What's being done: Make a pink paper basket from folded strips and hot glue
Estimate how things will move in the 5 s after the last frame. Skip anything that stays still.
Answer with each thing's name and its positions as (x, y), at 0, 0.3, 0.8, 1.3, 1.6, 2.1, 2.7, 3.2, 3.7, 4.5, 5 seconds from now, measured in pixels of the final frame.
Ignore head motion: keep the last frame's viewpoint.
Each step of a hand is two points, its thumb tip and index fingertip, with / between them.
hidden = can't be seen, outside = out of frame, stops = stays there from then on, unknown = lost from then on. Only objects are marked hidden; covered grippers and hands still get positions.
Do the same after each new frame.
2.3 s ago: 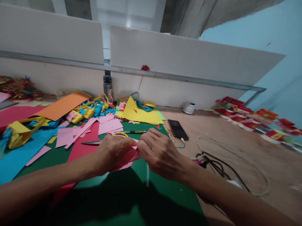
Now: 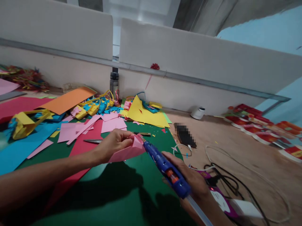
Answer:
folded pink paper basket: (128, 151) (130, 153) (130, 153) (130, 153) (130, 153) (130, 153) (131, 153) (131, 153) (130, 154) (132, 152) (134, 158)
blue hot glue gun: hidden (166, 167) (166, 171) (167, 170) (166, 173) (167, 174) (168, 173) (168, 175) (168, 175) (160, 154) (157, 153)
left hand: (135, 141)/(127, 147) (134, 143)/(135, 150) (133, 143)/(137, 151) (134, 144)/(138, 151) (133, 144)/(137, 152) (135, 144)/(141, 150) (135, 144)/(142, 148) (136, 142)/(143, 146) (135, 144)/(142, 148) (136, 144)/(145, 144) (139, 148)/(148, 151)

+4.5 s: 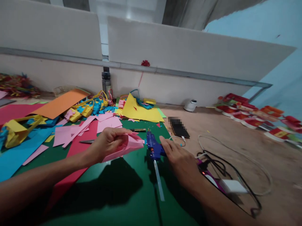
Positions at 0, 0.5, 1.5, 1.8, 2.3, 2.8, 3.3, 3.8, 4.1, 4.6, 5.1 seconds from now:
folded pink paper basket: (126, 146) (128, 152) (131, 158) stops
blue hot glue gun: (154, 146) (152, 146) (151, 154) stops
left hand: (129, 139)/(138, 138) (132, 142)/(141, 144) (131, 149)/(132, 159) (129, 148)/(132, 157) (129, 145)/(128, 155) (132, 147)/(141, 152) (130, 148)/(138, 155) (131, 149)/(141, 152) (131, 149)/(140, 150) stops
right hand: (171, 151)/(158, 137) (168, 152)/(155, 142) (141, 143)/(138, 145) (142, 141)/(139, 146) (140, 140)/(138, 144) (145, 140)/(141, 143) (141, 148)/(139, 151) (142, 147)/(138, 153) (140, 145)/(138, 152) (141, 146)/(138, 153) (140, 143)/(139, 152)

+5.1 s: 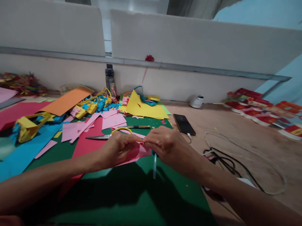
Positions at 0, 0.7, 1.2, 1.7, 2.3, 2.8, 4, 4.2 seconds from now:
folded pink paper basket: (135, 152) (136, 151) (136, 150) (135, 150) (136, 145) (138, 151) (141, 152) (141, 153)
left hand: (138, 145)/(145, 146) (137, 144)/(143, 148) (134, 141)/(143, 145) (135, 141)/(142, 142) (132, 136)/(142, 137) (136, 140)/(146, 143) (141, 154)/(146, 153) (140, 153)/(147, 152)
right hand: (146, 139)/(145, 148) (147, 138)/(145, 146) (148, 139)/(146, 146) (151, 139)/(146, 146) (153, 137)/(148, 138) (150, 149)/(148, 142) (148, 154)/(144, 149) (150, 153)/(145, 150)

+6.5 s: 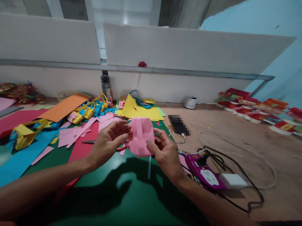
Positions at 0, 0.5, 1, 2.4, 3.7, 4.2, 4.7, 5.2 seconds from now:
folded pink paper basket: (141, 136) (134, 146) (135, 143) (134, 144) (126, 156) (125, 154) (122, 154) (122, 154)
left hand: (130, 133)/(129, 123) (135, 135)/(136, 140) (136, 136)/(135, 136) (126, 148)/(127, 151) unknown
right hand: (146, 138)/(148, 130) (139, 143)/(138, 135) (134, 149)/(137, 136) (142, 152)/(146, 160) (136, 168)/(137, 172) (132, 164)/(136, 168) (131, 154)/(134, 162) (131, 153)/(136, 161)

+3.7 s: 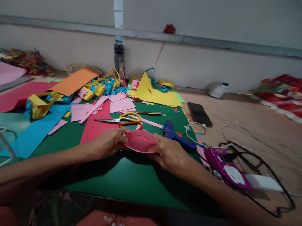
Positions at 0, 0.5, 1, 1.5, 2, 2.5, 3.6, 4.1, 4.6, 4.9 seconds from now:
right hand: (151, 154)/(152, 157) (147, 149)/(152, 154) (149, 140)/(151, 149) (150, 139)/(154, 148) (150, 141)/(151, 137) (153, 140)/(153, 137) (157, 138)/(161, 138) (157, 136)/(159, 138) (155, 137)/(156, 143) (156, 137)/(157, 143)

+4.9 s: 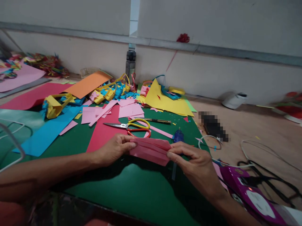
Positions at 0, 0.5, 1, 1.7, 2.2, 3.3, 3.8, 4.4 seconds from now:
folded pink paper basket: (150, 150) (149, 150) (148, 152) (145, 154) (144, 150) (144, 163) (141, 165) (140, 165)
left hand: (140, 144)/(142, 148) (141, 145)/(145, 144) (141, 147)/(144, 145) (139, 147)/(140, 147) (135, 143)/(135, 146) (135, 153)/(134, 159) (130, 150)/(132, 156) (131, 148)/(129, 157)
right hand: (167, 150)/(168, 157) (166, 150)/(167, 158) (165, 152)/(167, 160) (162, 152)/(163, 162) (175, 138)/(170, 136) (158, 157)/(160, 165) (155, 156)/(153, 161) (152, 159)/(147, 158)

